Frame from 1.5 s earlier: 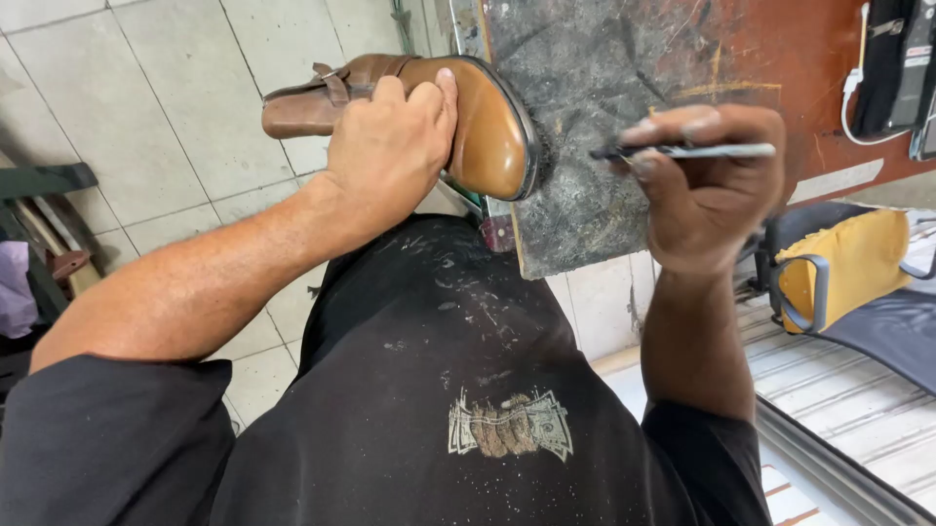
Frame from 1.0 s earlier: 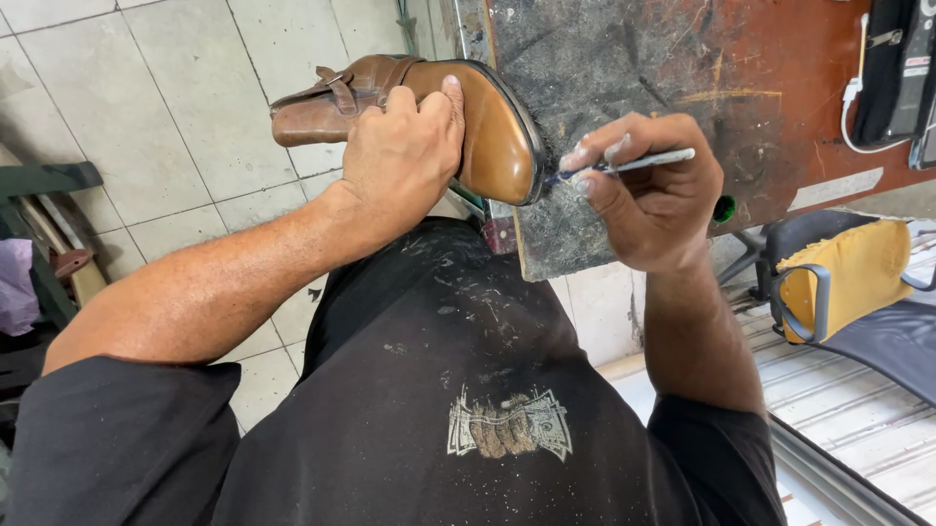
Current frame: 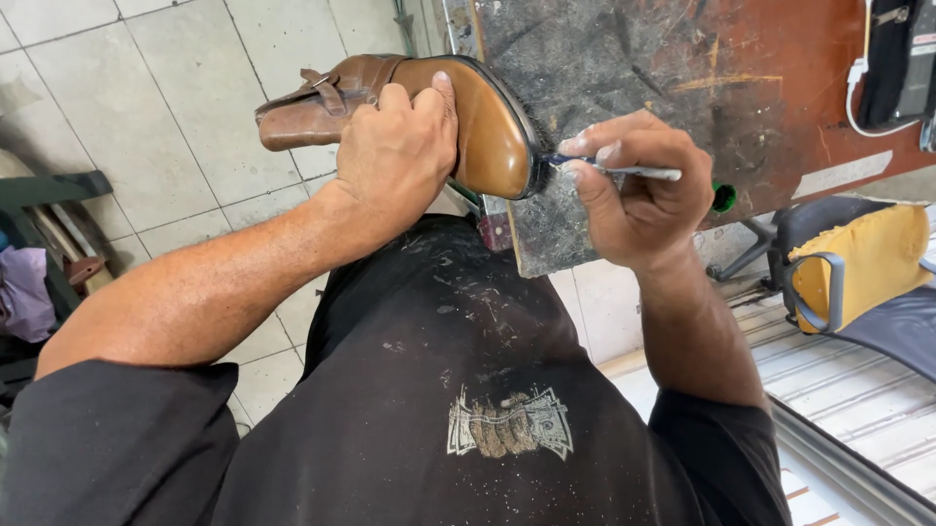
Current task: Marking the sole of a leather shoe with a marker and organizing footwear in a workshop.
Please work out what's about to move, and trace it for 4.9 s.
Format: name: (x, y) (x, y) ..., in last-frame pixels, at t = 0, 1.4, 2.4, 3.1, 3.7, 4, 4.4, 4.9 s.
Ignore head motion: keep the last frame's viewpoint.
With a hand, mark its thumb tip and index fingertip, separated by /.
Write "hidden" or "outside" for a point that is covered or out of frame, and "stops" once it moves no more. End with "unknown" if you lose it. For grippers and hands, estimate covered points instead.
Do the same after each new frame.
thin white-handled brush: (611, 167) (760, 213) (618, 158) (588, 198) (602, 73) (617, 105) (610, 169) (603, 70)
left hand: (423, 119)/(446, 73) (439, 139)/(441, 55) (444, 124)/(452, 58) stops
right hand: (577, 161)/(611, 160) (748, 204)/(759, 202) (592, 156)/(628, 150) (566, 194)/(591, 201) (573, 75)/(614, 52) (584, 114)/(632, 87) (585, 174)/(615, 165) (575, 78)/(613, 46)

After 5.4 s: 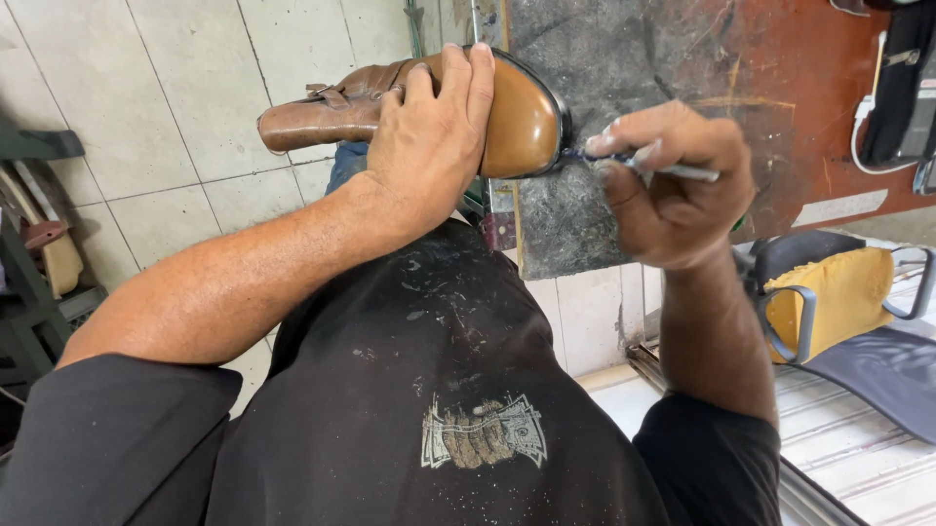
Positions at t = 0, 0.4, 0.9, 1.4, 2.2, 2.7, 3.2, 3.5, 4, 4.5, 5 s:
brown leather ankle boot: (429, 113) (455, 123) (461, 116) (463, 118) (465, 119) (467, 120) (456, 131) (448, 138) (449, 135) (450, 136) (463, 126)
thin white-handled brush: (641, 164) hidden hidden hidden hidden hidden (739, 107) (678, 89) stops
remote control with black zip case: (901, 91) (901, 91) (901, 91) (901, 91) (901, 91) (901, 91) (901, 91) (901, 91) (926, 68) outside outside
left hand: (461, 109)/(476, 45) (444, 139)/(464, 53) (459, 177)/(456, 77) (460, 169)/(459, 80) (459, 166)/(456, 77) (454, 161)/(459, 73) (460, 185)/(463, 63) (456, 178)/(456, 58) (452, 180)/(452, 65) (455, 182)/(455, 71) (449, 176)/(455, 87)
right hand: (610, 160)/(647, 162) (623, 140)/(660, 163) (595, 147)/(625, 156) (599, 149)/(613, 162) (630, 85)/(655, 94) (575, 161)/(592, 169) (732, 118)/(756, 65) (794, 85)/(819, 40) (885, 82)/outside (902, 141)/outside (866, 97)/outside

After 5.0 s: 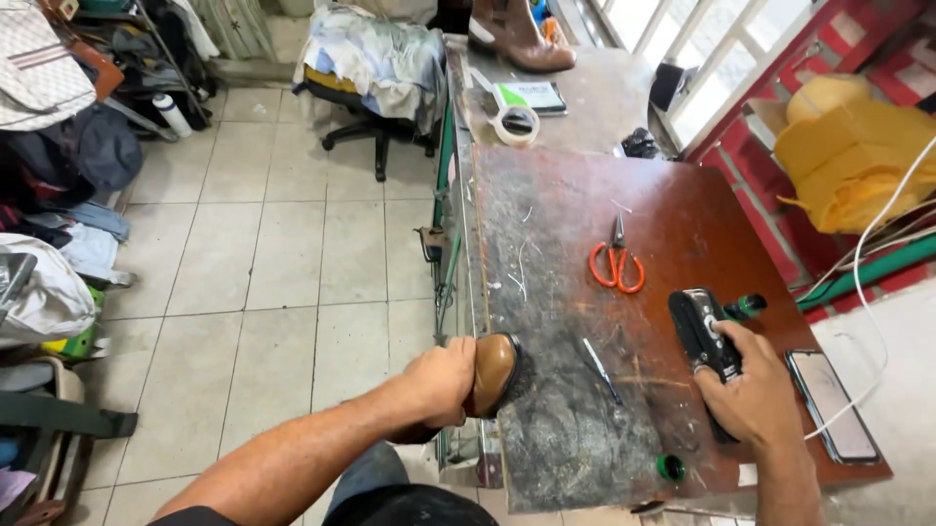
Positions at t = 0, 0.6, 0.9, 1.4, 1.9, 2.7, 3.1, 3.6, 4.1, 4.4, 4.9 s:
brown leather ankle boot: (468, 387) (471, 386) (461, 388) (462, 389) (471, 387) (454, 391) (445, 395) (460, 406) stops
thin white-handled brush: (603, 371) (603, 371) (603, 371) (603, 371) (604, 370) (700, 468) (706, 473) (616, 399) (563, 356) (559, 391) (563, 377)
remote control with black zip case: (711, 354) (750, 389) (779, 387) (767, 395) stops
right hand: (706, 373)/(714, 325) (742, 405)/(762, 372) (762, 405)/(788, 385) (712, 379)/(717, 370) (616, 377)/(603, 351) (703, 472)/(696, 466) (703, 474)/(699, 467) (597, 391)/(612, 391) (546, 353)/(562, 352) (542, 392)/(546, 391) (545, 371)/(552, 374)

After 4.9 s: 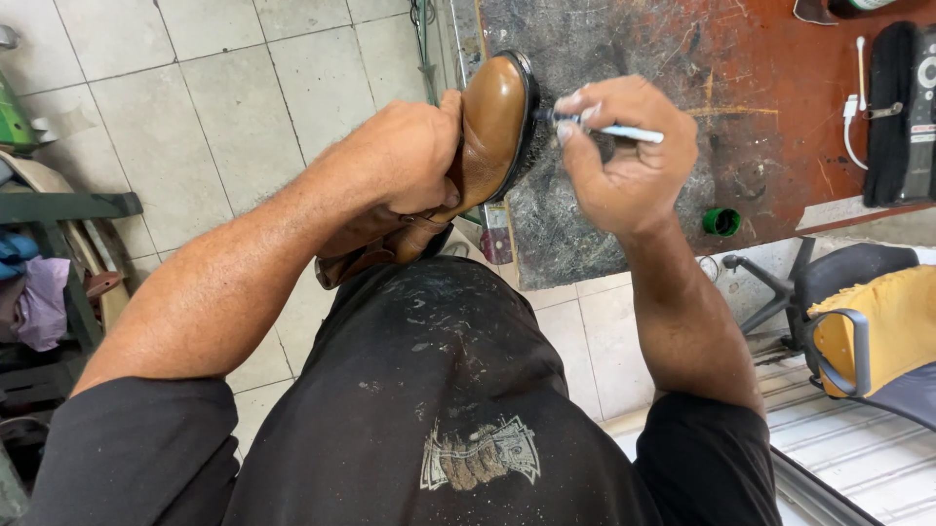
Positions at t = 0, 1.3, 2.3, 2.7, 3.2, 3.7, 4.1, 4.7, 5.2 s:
brown leather ankle boot: (446, 178) (458, 171) (467, 164) (464, 166) (459, 171) (457, 172) (457, 172) (477, 164) (477, 165)
thin white-handled brush: (603, 127) (599, 137) (580, 21) (603, 93) (564, 186) (593, 153) (594, 136) (563, 27) (593, 81)
left hand: (450, 198)/(441, 130) (426, 182)/(443, 128) (429, 184)/(446, 112) (427, 183)/(451, 95) (438, 182)/(446, 115) (438, 192)/(446, 111) (439, 183)/(450, 97) (429, 185)/(461, 95) (434, 175)/(461, 95)
right hand: (573, 118)/(584, 124) (570, 124)/(589, 130) (547, 36)/(569, 7) (562, 102)/(589, 92) (541, 183)/(549, 193) (572, 141)/(575, 160) (565, 129)/(587, 127) (537, 51)/(555, 3) (554, 103)/(587, 63)

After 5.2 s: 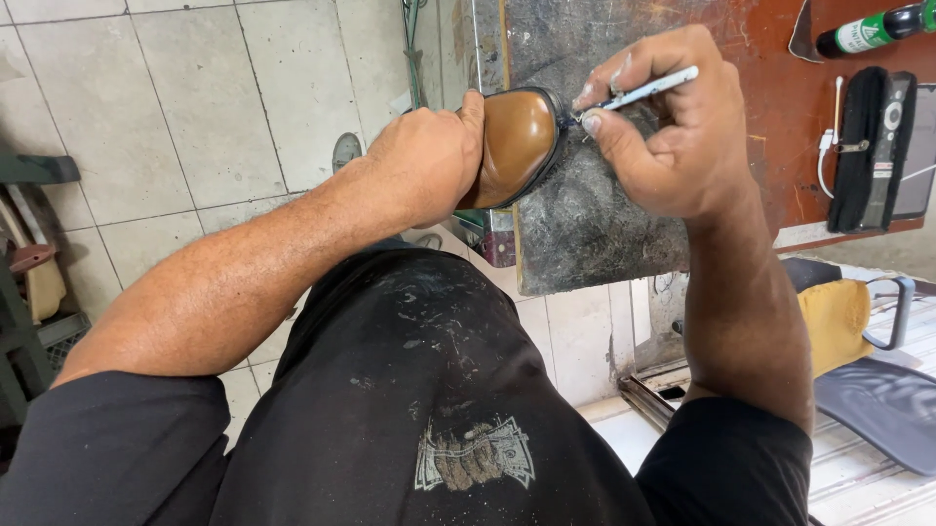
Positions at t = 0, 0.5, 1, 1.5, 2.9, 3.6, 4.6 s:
brown leather ankle boot: (486, 164) (482, 167) (436, 184) (445, 204) (452, 216) stops
thin white-handled brush: (630, 96) (599, 183) (786, 262) (754, 251) (599, 160) (584, 207) (560, 243)
left hand: (441, 170)/(475, 91) (434, 172)/(468, 93) (450, 177)/(452, 128) (466, 186)/(454, 167) (479, 197)/(467, 179) (476, 194)/(465, 181) (479, 195)/(459, 179)
right hand: (589, 114)/(632, 79) (577, 176)/(596, 181) (770, 267)/(778, 258) (752, 251)/(755, 248) (576, 155)/(599, 156) (569, 199)/(568, 208) (542, 236)/(541, 247)

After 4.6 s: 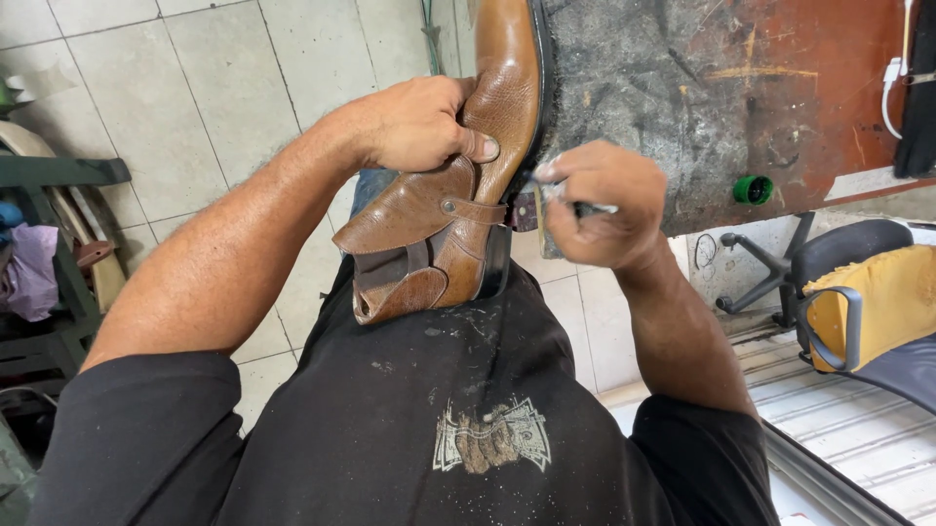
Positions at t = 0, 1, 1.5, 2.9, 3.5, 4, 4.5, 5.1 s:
thin white-handled brush: (578, 197) (612, 107) (613, 44) (610, 124) (567, 187) (610, 69) outside (803, 201)
left hand: (491, 154)/(470, 140) (489, 156)/(477, 145) (489, 156)/(480, 141) (484, 150)/(479, 139) (484, 156)/(477, 139) (487, 156)/(471, 142) (485, 157)/(479, 138) (507, 158)/(492, 137)
right hand: (557, 191)/(557, 203) (596, 105)/(597, 108) (593, 43)/(608, 43) (586, 114)/(600, 124) (552, 187)/(560, 195) (585, 67)/(610, 63) outside (781, 193)/(800, 203)

